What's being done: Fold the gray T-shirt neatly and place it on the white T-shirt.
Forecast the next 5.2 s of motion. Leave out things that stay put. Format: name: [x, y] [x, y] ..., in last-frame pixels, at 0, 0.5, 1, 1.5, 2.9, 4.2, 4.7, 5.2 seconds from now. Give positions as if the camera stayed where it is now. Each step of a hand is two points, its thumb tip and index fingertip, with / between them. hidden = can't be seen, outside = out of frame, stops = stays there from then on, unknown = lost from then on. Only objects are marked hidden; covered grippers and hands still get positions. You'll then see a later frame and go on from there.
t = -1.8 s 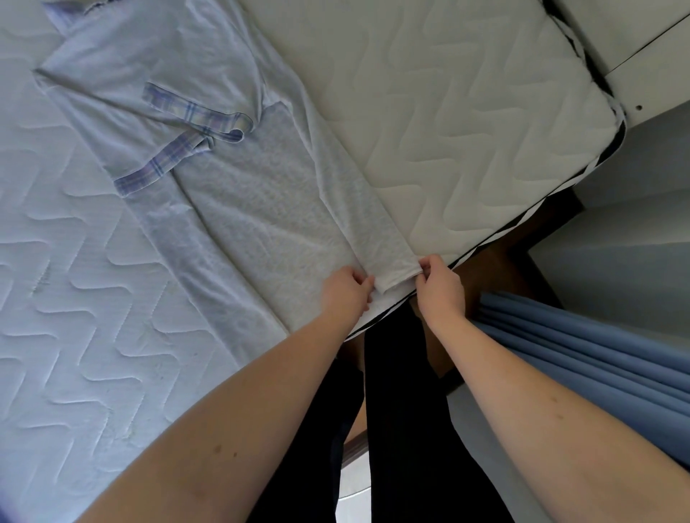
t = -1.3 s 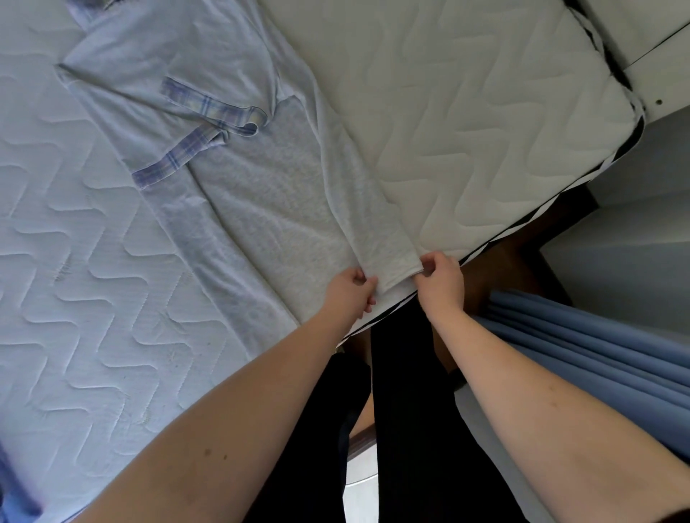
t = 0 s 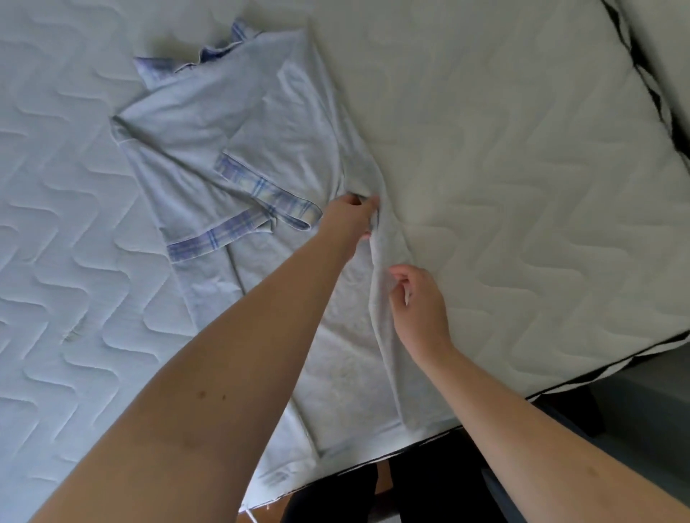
gray T-shirt with plaid trim: [291, 243] [289, 240] [290, 233] [279, 237] [280, 250] [281, 237] [271, 224] [273, 224]
left hand: [375, 197]/[374, 210] [331, 194]/[329, 200] [364, 243]/[348, 239] [394, 321]/[387, 306] [400, 409]/[397, 418] [232, 149]/[221, 152] [180, 107]/[194, 126] [231, 132]/[230, 124]
right hand: [401, 284]/[394, 272] [406, 289]/[394, 274] [407, 259]/[396, 232] [378, 257]/[364, 228] [447, 393]/[464, 401] [310, 239]/[282, 198] [281, 205]/[277, 201] [315, 202]/[329, 152]

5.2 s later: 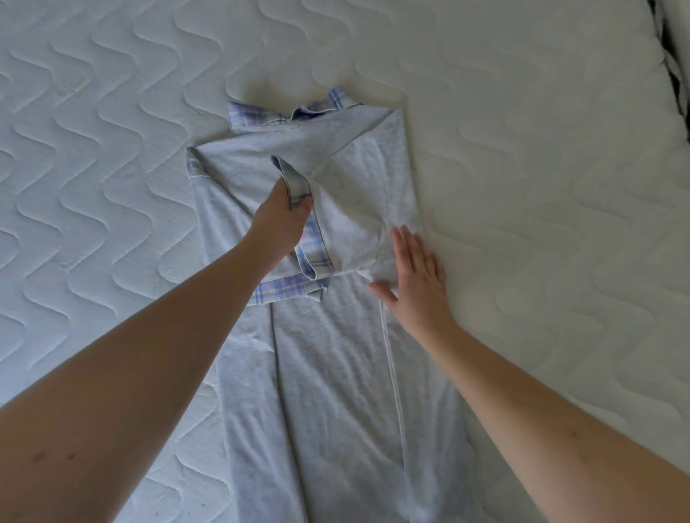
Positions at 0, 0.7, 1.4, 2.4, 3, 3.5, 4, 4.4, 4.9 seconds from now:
left hand: [307, 197]/[307, 186] [306, 209]/[278, 178] [405, 113]/[383, 126] [345, 176]/[314, 176] [302, 192]/[279, 163] [289, 194]/[283, 193] [289, 210]/[286, 207] [370, 229]/[379, 214] [404, 283]/[408, 267]
right hand: [371, 281]/[397, 234] [402, 253]/[416, 216] [404, 294]/[408, 261] [376, 315]/[381, 278] [348, 293]/[336, 260] [349, 289]/[341, 278] [353, 292]/[345, 271] [411, 252]/[393, 241] [415, 234]/[410, 235]

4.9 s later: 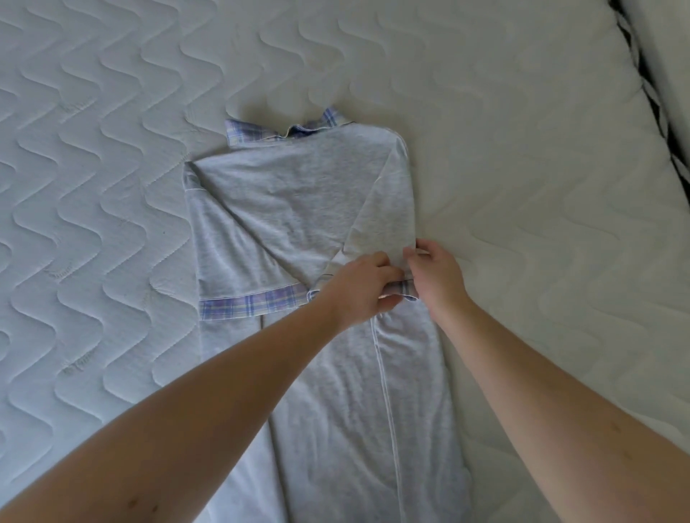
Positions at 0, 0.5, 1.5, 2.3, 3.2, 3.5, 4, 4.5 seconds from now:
left hand: [396, 295]/[401, 279] [375, 161]/[416, 143] [377, 133]/[380, 137] [380, 133]/[386, 138] [386, 161]/[376, 162] [385, 160]/[373, 159] [370, 215]/[346, 221] [357, 272]/[341, 270]
right hand: [407, 247]/[402, 248] [396, 249]/[391, 228] [400, 260]/[393, 278] [403, 277]/[393, 302] [406, 286]/[420, 301] [405, 285]/[418, 300] [406, 283]/[418, 292] [421, 301]/[416, 305]

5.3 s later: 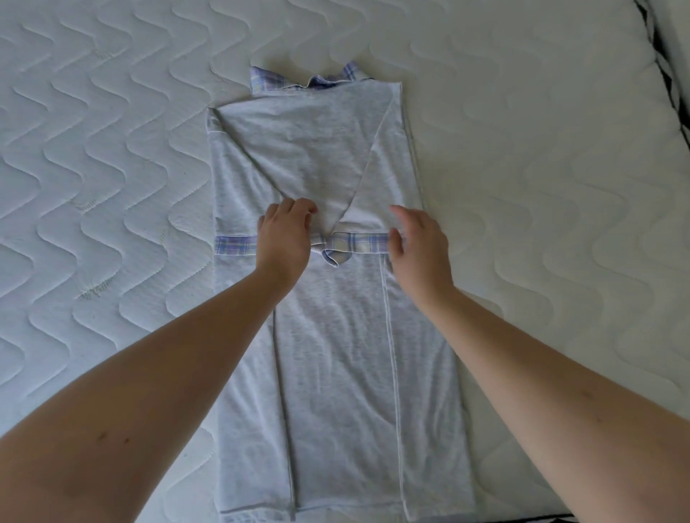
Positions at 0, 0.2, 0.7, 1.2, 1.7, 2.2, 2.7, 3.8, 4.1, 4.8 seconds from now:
left hand: [302, 214]/[309, 207] [301, 233]/[306, 207] [305, 254]/[310, 232] [308, 256]/[304, 232] [292, 238]/[295, 230] [283, 223]/[287, 228] [294, 232]/[301, 225] [345, 257]/[345, 215] [347, 235]/[337, 222] [334, 234]/[340, 217]
right hand: [397, 230]/[396, 207] [348, 238]/[349, 204] [339, 264]/[343, 230] [346, 271]/[342, 244] [317, 246]/[322, 265] [321, 248]/[313, 254] [323, 254]/[317, 261] [399, 220]/[404, 193] [408, 222]/[429, 213] [410, 203]/[417, 210]

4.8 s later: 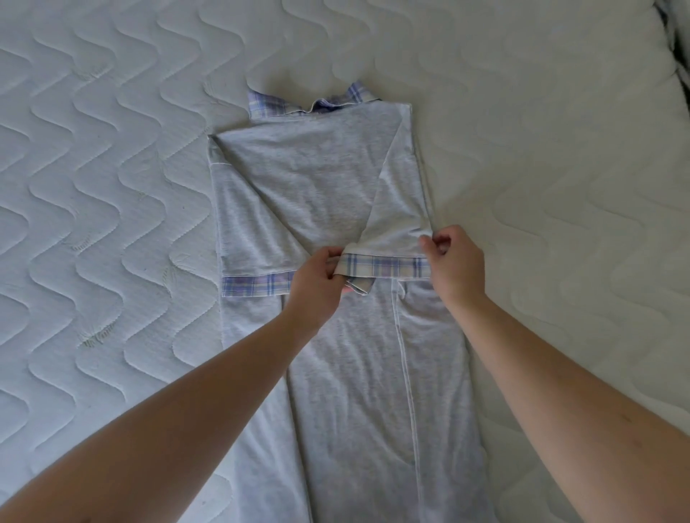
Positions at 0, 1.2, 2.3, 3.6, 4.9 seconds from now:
left hand: [346, 271]/[352, 254] [412, 149]/[405, 152] [414, 110]/[407, 118] [418, 113]/[416, 102] [392, 305]/[403, 269]
right hand: [424, 236]/[432, 243] [424, 238]/[428, 238] [430, 229]/[430, 244] [424, 235]/[439, 265] [415, 357]/[420, 322]

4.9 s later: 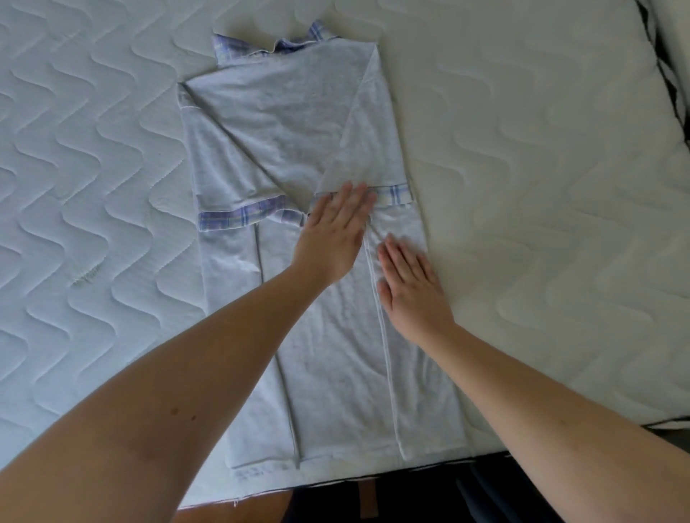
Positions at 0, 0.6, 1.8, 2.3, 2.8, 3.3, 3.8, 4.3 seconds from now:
gray T-shirt with plaid trim: [313, 235] [313, 235] [313, 235] [315, 235] [311, 237] [303, 299] [310, 362] [311, 302]
left hand: [358, 229]/[367, 194] [352, 427]/[360, 389] [230, 511]/[243, 453] [239, 472]/[249, 446] [225, 502]/[242, 473] outside outside [147, 362]/[175, 343]
right hand: [384, 280]/[387, 246] [390, 440]/[388, 397] [460, 462]/[436, 421] [442, 437]/[427, 421] [442, 462]/[426, 443] outside outside [418, 318]/[411, 301]

